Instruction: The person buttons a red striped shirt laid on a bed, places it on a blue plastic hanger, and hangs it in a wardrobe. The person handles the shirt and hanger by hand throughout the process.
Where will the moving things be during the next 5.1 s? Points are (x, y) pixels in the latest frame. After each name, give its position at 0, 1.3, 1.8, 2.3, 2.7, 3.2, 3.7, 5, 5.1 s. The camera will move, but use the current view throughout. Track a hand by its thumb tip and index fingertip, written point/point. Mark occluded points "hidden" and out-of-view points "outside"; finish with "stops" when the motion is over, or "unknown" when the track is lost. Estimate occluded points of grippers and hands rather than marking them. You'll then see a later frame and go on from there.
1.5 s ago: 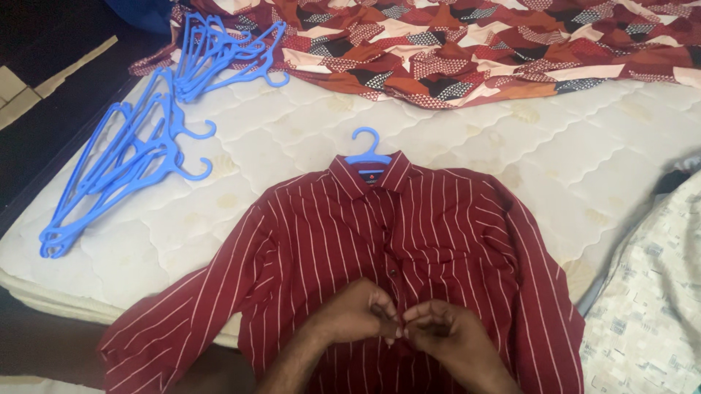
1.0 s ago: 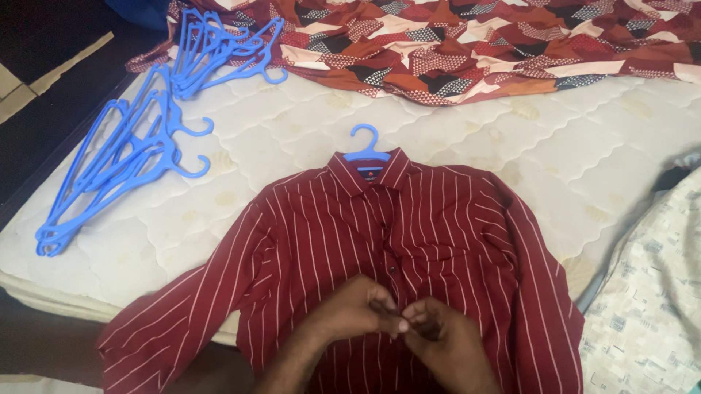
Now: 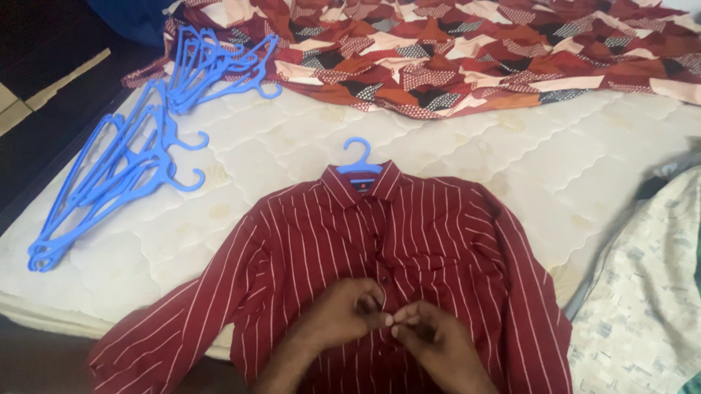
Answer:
red striped shirt: (383, 285) (379, 278) (399, 299) (454, 378) outside outside outside (433, 277) (428, 274)
blue plastic hanger: (359, 166) (363, 163) (402, 101) outside hidden hidden hidden (468, 64) (458, 73)
left hand: (387, 321)/(381, 311) (309, 190)/(305, 185) (311, 147)/(302, 146) outside unknown
right hand: (398, 332)/(395, 319) (426, 195)/(426, 179) (485, 160)/(502, 153) outside unknown

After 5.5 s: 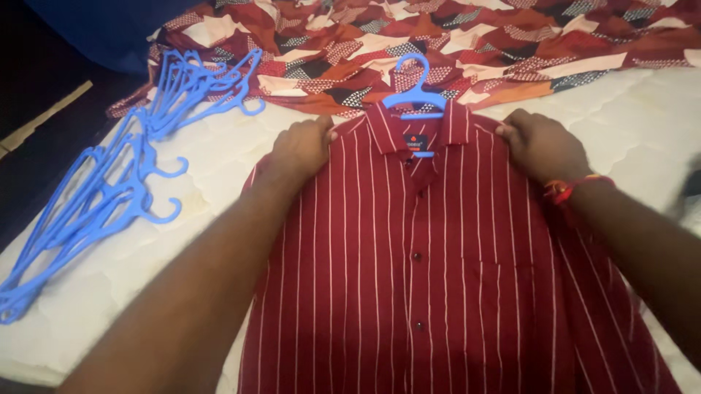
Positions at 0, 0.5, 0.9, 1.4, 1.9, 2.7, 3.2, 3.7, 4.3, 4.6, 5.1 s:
red striped shirt: (414, 295) (414, 297) (419, 287) (420, 309) (414, 357) outside outside (409, 361) (410, 361) (422, 366) (426, 327)
blue plastic hanger: (415, 96) (409, 129) (408, 135) stops
left hand: (333, 132)/(325, 131) (335, 159)/(328, 158) (363, 167)/(346, 138) (372, 189)/(340, 138) (357, 263)/(313, 180) outside/(275, 315) outside/(294, 338) (295, 381)/(270, 347) (248, 370)/(257, 348) (227, 346)/(237, 327) (230, 246)/(237, 230)
right hand: (501, 127)/(508, 130) (484, 155)/(493, 153) (489, 165)/(506, 133) (533, 206)/(555, 172) (563, 304)/(593, 238) outside/(584, 386) outside/(561, 389) outside/(553, 381) outside/(572, 392) (599, 367)/(604, 363) (634, 244)/(639, 248)

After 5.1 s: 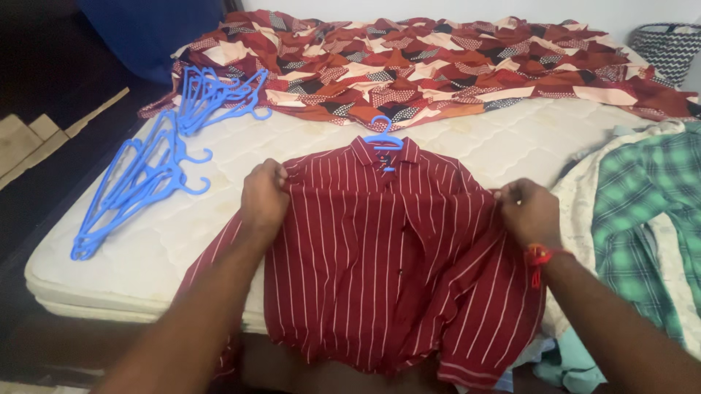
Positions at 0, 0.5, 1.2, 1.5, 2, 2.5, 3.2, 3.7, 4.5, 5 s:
red striped shirt: (389, 235) (382, 240) (384, 245) (385, 241) (381, 243) (376, 241) (374, 238) (373, 238) (369, 242) (369, 243)
left hand: (273, 190)/(279, 179) (282, 196)/(289, 183) (290, 208)/(297, 197) (317, 205)/(315, 195) (362, 237)/(358, 227) (387, 242)/(383, 228) (383, 235)/(382, 234) (384, 244)/(384, 233) stops
right hand: (500, 191)/(504, 195) (472, 192)/(476, 193) (466, 204)/(472, 206) (457, 209)/(473, 201) (422, 239)/(435, 230) (390, 252)/(402, 237) (390, 232)/(396, 228) (399, 237)/(402, 236) (398, 248)/(399, 240) (404, 250)/(398, 246)

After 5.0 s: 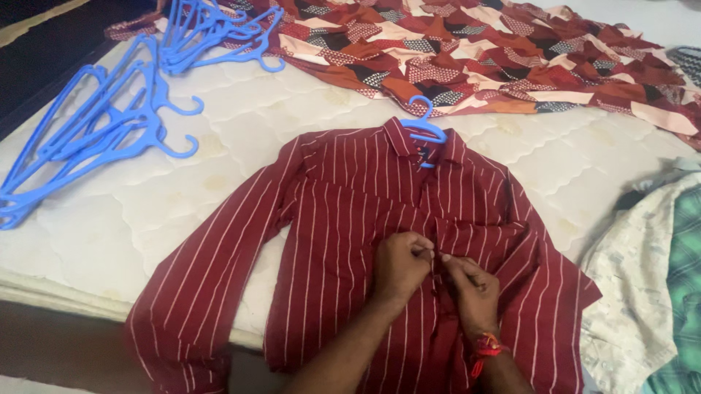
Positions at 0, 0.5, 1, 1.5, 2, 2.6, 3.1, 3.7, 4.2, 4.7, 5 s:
left hand: (430, 253)/(431, 245) (431, 251)/(433, 243) (437, 252)/(433, 253) (433, 253)/(430, 244) (437, 253)/(434, 249) (434, 252)/(430, 249) (431, 251)/(430, 249) (432, 251)/(430, 246) (430, 250)/(429, 247) (433, 253)/(429, 237) (421, 247)/(425, 231)
right hand: (451, 263)/(442, 257) (444, 260)/(438, 255) (443, 263)/(439, 255) (440, 265)/(437, 256) (439, 265)/(437, 258) (436, 266)/(436, 258) (438, 266)/(437, 259) (444, 262)/(438, 255) (444, 265)/(439, 256) (447, 260)/(439, 257) (438, 256)/(430, 252)

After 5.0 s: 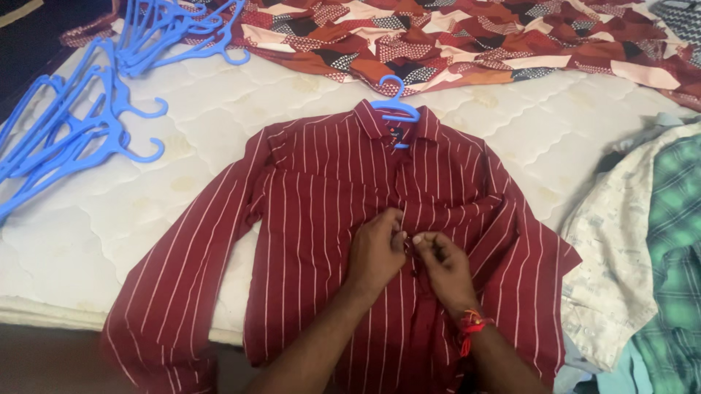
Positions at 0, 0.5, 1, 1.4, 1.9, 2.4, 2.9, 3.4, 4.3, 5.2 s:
left hand: (400, 235)/(403, 218) (400, 252)/(401, 233) (406, 282)/(408, 276) (413, 283)/(408, 275) (403, 282)/(403, 280) (404, 278)/(404, 278) (400, 279)/(401, 277) (406, 279)/(399, 277) (404, 271)/(396, 277) (401, 276)/(398, 259)
right hand: (419, 242)/(411, 240) (419, 281)/(425, 256) (435, 292)/(437, 284) (424, 291)/(431, 293) (423, 281)/(422, 276) (418, 285)/(414, 276) (414, 286)/(410, 279) (407, 287)/(408, 276) (412, 277)/(409, 276) (419, 272)/(414, 268)

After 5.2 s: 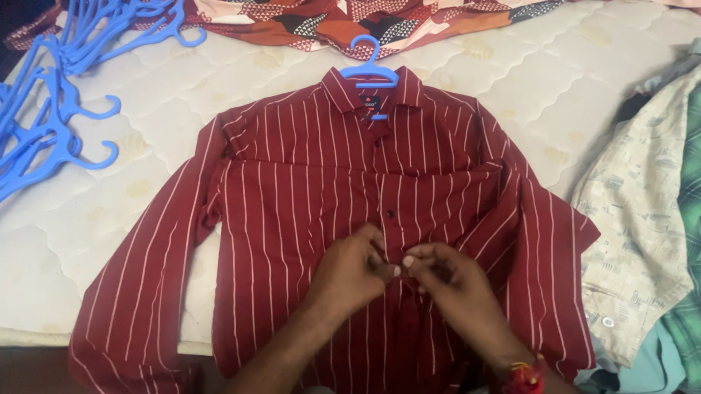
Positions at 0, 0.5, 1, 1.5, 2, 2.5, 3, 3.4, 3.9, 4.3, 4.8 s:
left hand: (391, 272)/(387, 253) (394, 294)/(391, 293) (402, 342)/(394, 320) (387, 345)/(388, 325) (392, 338)/(391, 335) (391, 330)/(391, 328) (394, 329)/(394, 328) (393, 332)/(395, 326) (395, 331)/(393, 328) (392, 317)/(391, 318) (393, 312)/(394, 314)
right hand: (413, 266)/(408, 260) (406, 309)/(428, 322) (420, 334)/(432, 329) (422, 336)/(420, 324) (417, 349)/(412, 335) (408, 335)/(408, 343) (410, 331)/(404, 328) (411, 326)/(410, 333) (415, 333)/(406, 331) (414, 325)/(408, 323) (409, 319)/(402, 319)

